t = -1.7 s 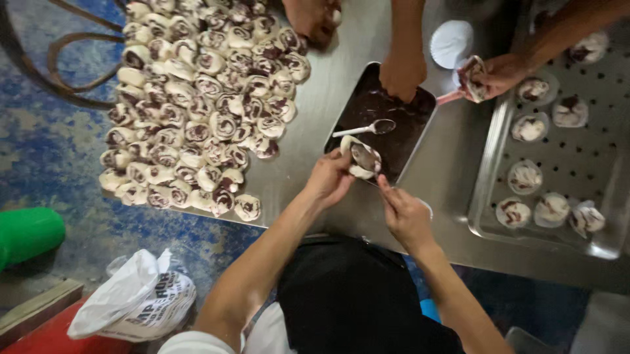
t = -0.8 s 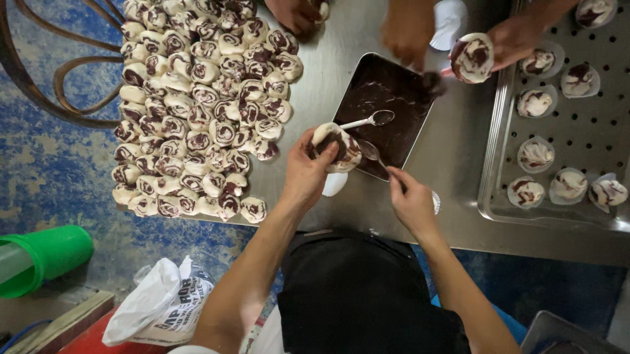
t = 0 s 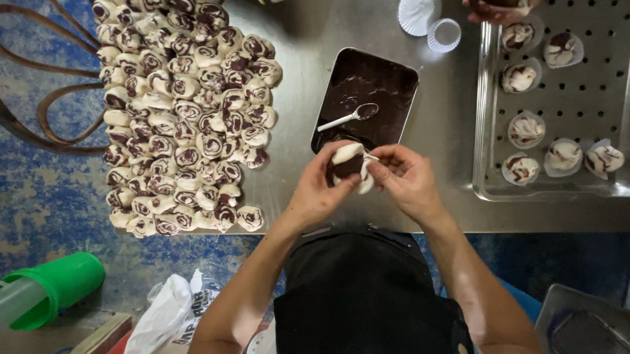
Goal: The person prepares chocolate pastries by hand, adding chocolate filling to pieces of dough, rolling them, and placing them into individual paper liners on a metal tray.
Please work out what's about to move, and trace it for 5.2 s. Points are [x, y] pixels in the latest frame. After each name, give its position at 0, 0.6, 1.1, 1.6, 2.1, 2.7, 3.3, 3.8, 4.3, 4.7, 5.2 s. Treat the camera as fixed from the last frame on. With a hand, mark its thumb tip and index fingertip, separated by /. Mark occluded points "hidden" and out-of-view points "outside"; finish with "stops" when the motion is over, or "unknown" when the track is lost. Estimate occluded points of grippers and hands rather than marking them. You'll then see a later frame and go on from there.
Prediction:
chocolate swirl dough piece: [351, 166] [367, 176] [364, 171] [358, 168] [367, 169] [364, 173] [361, 172] [362, 174] [347, 200] [343, 176] [339, 152]
left hand: [361, 182]/[356, 148] [362, 180]/[370, 157] [343, 168]/[359, 145] [326, 156]/[344, 133] [348, 172]/[349, 131] [332, 167]/[369, 157] [337, 144]/[370, 176] [343, 143]/[356, 183] [338, 176]/[339, 191] [353, 172]/[363, 191] [303, 164]/[301, 156]
right hand: [369, 165]/[369, 156] [372, 185]/[377, 164] [368, 181]/[373, 163] [367, 176]/[373, 165] [364, 178]/[371, 161] [376, 185]/[381, 166] [368, 183]/[372, 170] [364, 182]/[367, 171] [350, 211]/[351, 201] [369, 219]/[363, 179] [339, 162]/[330, 147]

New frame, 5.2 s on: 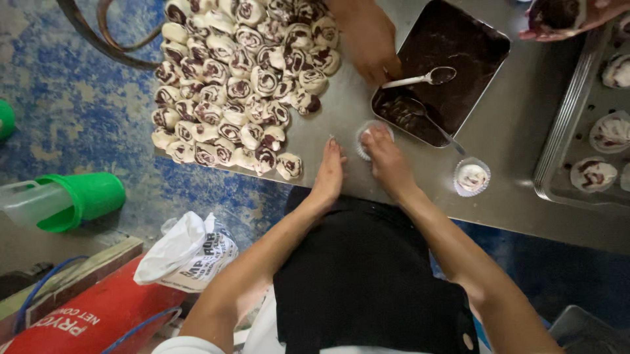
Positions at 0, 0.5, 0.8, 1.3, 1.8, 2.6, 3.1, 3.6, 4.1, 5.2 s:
chocolate swirl dough piece: [373, 140] [377, 169] [538, 159] outside outside stops
filled pastry in paper liner: [471, 177] [471, 177] [471, 177] [471, 177] [464, 166] outside outside outside stops
stack of white paper liners: [372, 140] [347, 140] stops
left hand: [333, 147]/[332, 140] [324, 127]/[337, 129] [319, 132]/[317, 124] [337, 163]/[326, 154] [354, 175]/[357, 174] [352, 165]/[356, 171] [337, 172]/[343, 176] [388, 124]/[387, 123] [577, 206]/[598, 192] [534, 308]/[556, 282]
right hand: [370, 152]/[365, 134] [378, 179]/[376, 160] [516, 160]/[539, 145] outside [452, 184]/[454, 167] [604, 79]/outside [610, 41]/outside [597, 63]/outside [595, 74]/[619, 58] [367, 123]/[361, 106]

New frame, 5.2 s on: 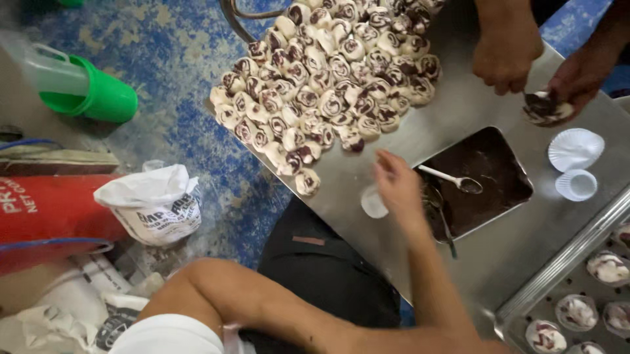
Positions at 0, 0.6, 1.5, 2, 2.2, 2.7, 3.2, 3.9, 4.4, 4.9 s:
metal spoon: [444, 224] [444, 224] [444, 224] [444, 224] [444, 224] [444, 224] [444, 224] [444, 224] [371, 186] [362, 207]
chocolate swirl dough piece: hidden [321, 163] [326, 132] [323, 154] [325, 165] [327, 163] [320, 141] [312, 149] [317, 193] [338, 204]
left hand: outside [300, 96]/[336, 100] [338, 105]/[375, 101] [316, 137]/[353, 140] [328, 183]/[345, 176] [325, 145]/[336, 153] [319, 139]/[325, 135] [308, 148]/[320, 148] [323, 184]/[328, 190] [341, 198]/[345, 205]
right hand: [379, 165]/[382, 151] [333, 157]/[333, 160] [312, 105]/[362, 66] [334, 162]/[337, 156] [331, 161]/[340, 153] [378, 193]/[379, 175] [345, 200]/[346, 176] [395, 200]/[403, 202] [374, 204]/[376, 203] [371, 224]/[367, 219]

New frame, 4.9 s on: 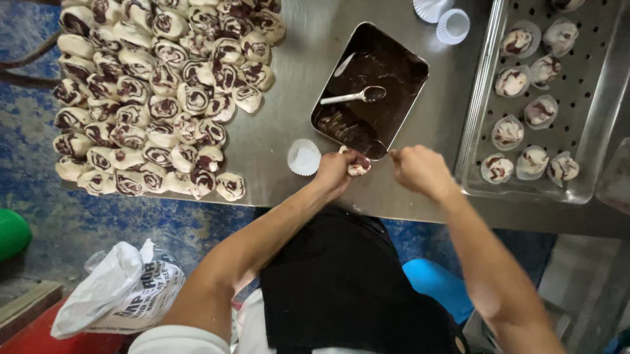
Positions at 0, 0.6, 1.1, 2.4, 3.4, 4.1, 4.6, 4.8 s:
metal spoon: [380, 149] [384, 147] [378, 158] hidden hidden hidden [378, 130] [378, 130]
chocolate swirl dough piece: [355, 161] [341, 171] [330, 125] [361, 143] [372, 160] [376, 153] [382, 148] [375, 143]
left hand: [353, 153]/[361, 157] [343, 158]/[352, 167] [313, 116]/[330, 110] [365, 146]/[371, 125] [364, 153]/[378, 113] [348, 133]/[371, 116] [363, 142]/[387, 124] [354, 150]/[383, 119]
right hand: [401, 162]/[392, 155] [411, 169]/[399, 159] [398, 185]/[395, 166] [387, 156]/[392, 137] [386, 169]/[393, 152] [383, 160]/[391, 154] [388, 159]/[396, 149] [395, 157]/[391, 144]

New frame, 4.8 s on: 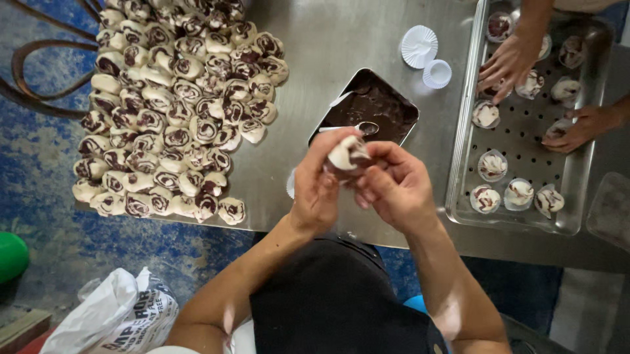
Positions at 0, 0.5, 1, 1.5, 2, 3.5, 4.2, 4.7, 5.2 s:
chocolate swirl dough piece: [348, 157] [347, 168] [350, 176] [339, 187] [337, 184] [401, 153] [483, 147] [438, 184] [438, 184]
chocolate swirl dough piece: [231, 210] [231, 210] [231, 210] [231, 210] [231, 210] [231, 210] [231, 210] [231, 210] [281, 203]
left hand: [325, 165]/[351, 134] [323, 148]/[361, 158] [331, 147]/[352, 124] [335, 152]/[363, 136] [314, 149]/[338, 132] [226, 176]/[235, 173] [544, 295]/[571, 276] [481, 246]/[504, 219] [134, 278]/[164, 231]
right hand: [369, 169]/[364, 157] [362, 180]/[366, 162] [364, 190]/[364, 177] [358, 191]/[359, 165] [340, 213]/[344, 162] [382, 167]/[387, 149] [471, 148]/[491, 132] [319, 153]/[312, 144] [292, 193]/[286, 187]

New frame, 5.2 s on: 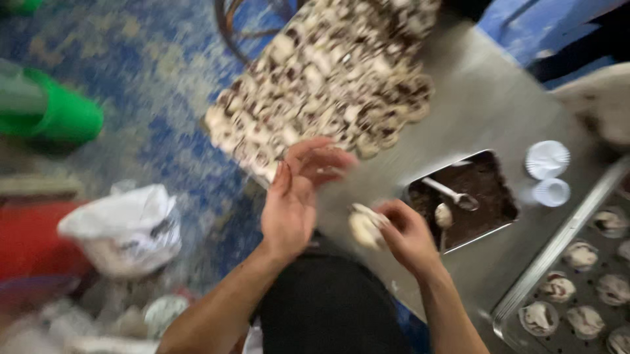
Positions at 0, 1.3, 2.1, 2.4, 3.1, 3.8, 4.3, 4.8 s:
metal spoon: [444, 222] [444, 222] [444, 222] [430, 233] [447, 223] [428, 230] [434, 222] [434, 235]
chocolate swirl dough piece: [366, 225] [348, 218] [385, 239] [395, 245] [386, 244] [389, 239] [413, 235] [405, 186]
left hand: [296, 173]/[334, 163] [360, 157]/[402, 168] [260, 159]/[258, 153] [388, 256]/[398, 257] [389, 243]/[389, 247] [391, 237]/[391, 241] [406, 220]/[418, 231] [399, 174]/[408, 178]
right hand: [380, 226]/[376, 218] [372, 204]/[386, 185] [451, 329]/[460, 326] [416, 264]/[433, 263] [436, 275]/[442, 259] [440, 257]/[428, 252] [421, 271]/[427, 253] [421, 277]/[427, 260]

